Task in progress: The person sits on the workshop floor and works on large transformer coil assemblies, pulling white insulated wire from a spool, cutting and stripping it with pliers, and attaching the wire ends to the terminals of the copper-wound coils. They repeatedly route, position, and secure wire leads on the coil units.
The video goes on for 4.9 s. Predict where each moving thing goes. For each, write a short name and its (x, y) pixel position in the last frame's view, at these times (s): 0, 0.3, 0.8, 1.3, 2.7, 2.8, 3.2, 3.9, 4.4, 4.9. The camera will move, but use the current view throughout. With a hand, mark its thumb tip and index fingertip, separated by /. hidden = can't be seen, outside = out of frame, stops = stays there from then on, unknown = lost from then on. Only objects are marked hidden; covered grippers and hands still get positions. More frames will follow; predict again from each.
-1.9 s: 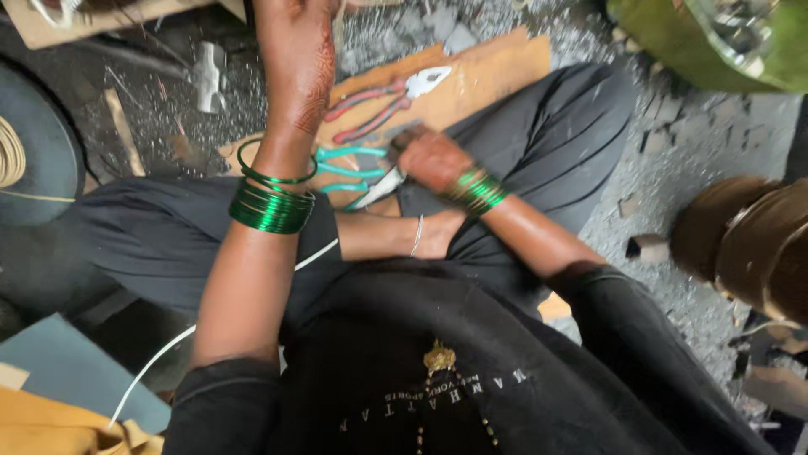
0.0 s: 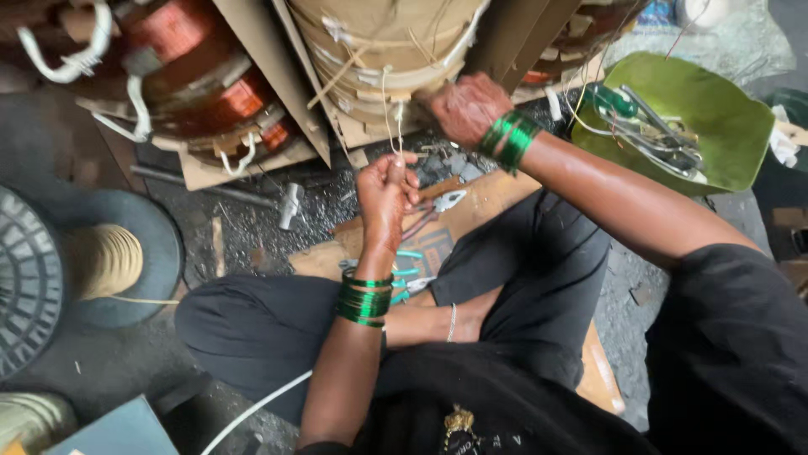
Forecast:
flat metal knife blade: (428, 94) (422, 130) (428, 136) (429, 240) hidden hidden hidden (466, 222) stops
white sleeved coil lead wire: (400, 131) (397, 132) (400, 146) (398, 134) (393, 145) (393, 145) (393, 145) (393, 145) (412, 110) (399, 121)
white sleeved coil lead wire: hidden hidden hidden hidden (423, 127) (420, 132) (424, 147) (424, 142) (419, 108) (406, 111)
left hand: (399, 160)/(412, 162) (398, 166)/(410, 170) (400, 192)/(409, 197) (398, 161)/(410, 165) (431, 161)/(440, 164) (429, 164)/(439, 167) (428, 202)/(438, 207) (365, 162)/(370, 155) (391, 125)/(400, 117) (400, 122)/(394, 123)
right hand: (440, 130)/(429, 121) (439, 140)/(425, 127) (439, 173)/(437, 165) (458, 233)/(452, 224) (451, 125)/(442, 118) (452, 139)/(444, 134) (464, 173)/(452, 167) (446, 155)/(439, 156) (413, 114)/(408, 109) (404, 121)/(397, 118)

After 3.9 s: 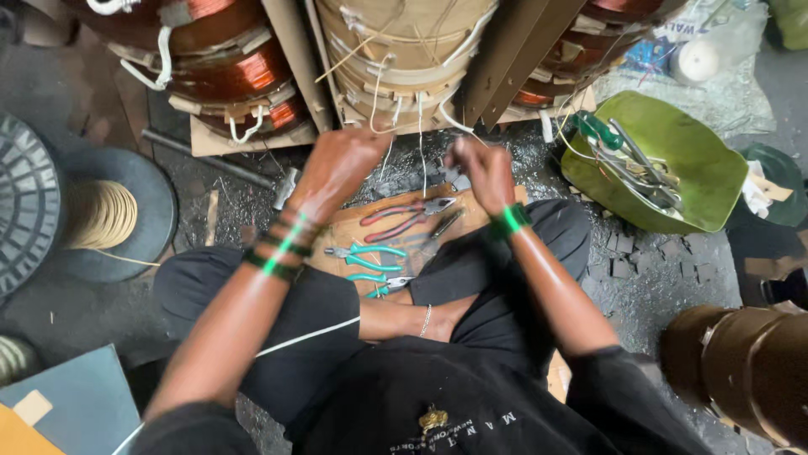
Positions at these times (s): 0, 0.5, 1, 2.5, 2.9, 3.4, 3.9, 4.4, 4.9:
white sleeved coil lead wire: (390, 142) (414, 113) (401, 123) (397, 124) (395, 125) (398, 123) stops
white sleeved coil lead wire: (422, 145) (422, 113) (409, 114) (408, 116) (404, 119) (408, 117) stops
left hand: (363, 154)/(369, 148) (393, 124)/(402, 117) (402, 123)/(396, 123) (391, 121)/(399, 116) (394, 123)/(399, 116) (396, 122)/(402, 116) (397, 130)/(403, 116) (393, 122)/(409, 113) (392, 123)/(404, 116)
right hand: (441, 160)/(434, 161) (415, 118)/(412, 113) (406, 123)/(400, 120) (395, 135)/(405, 132) (400, 128)/(387, 140) (399, 127)/(396, 135) (402, 137)/(415, 135) (411, 137)/(417, 134) (417, 124)/(398, 143)

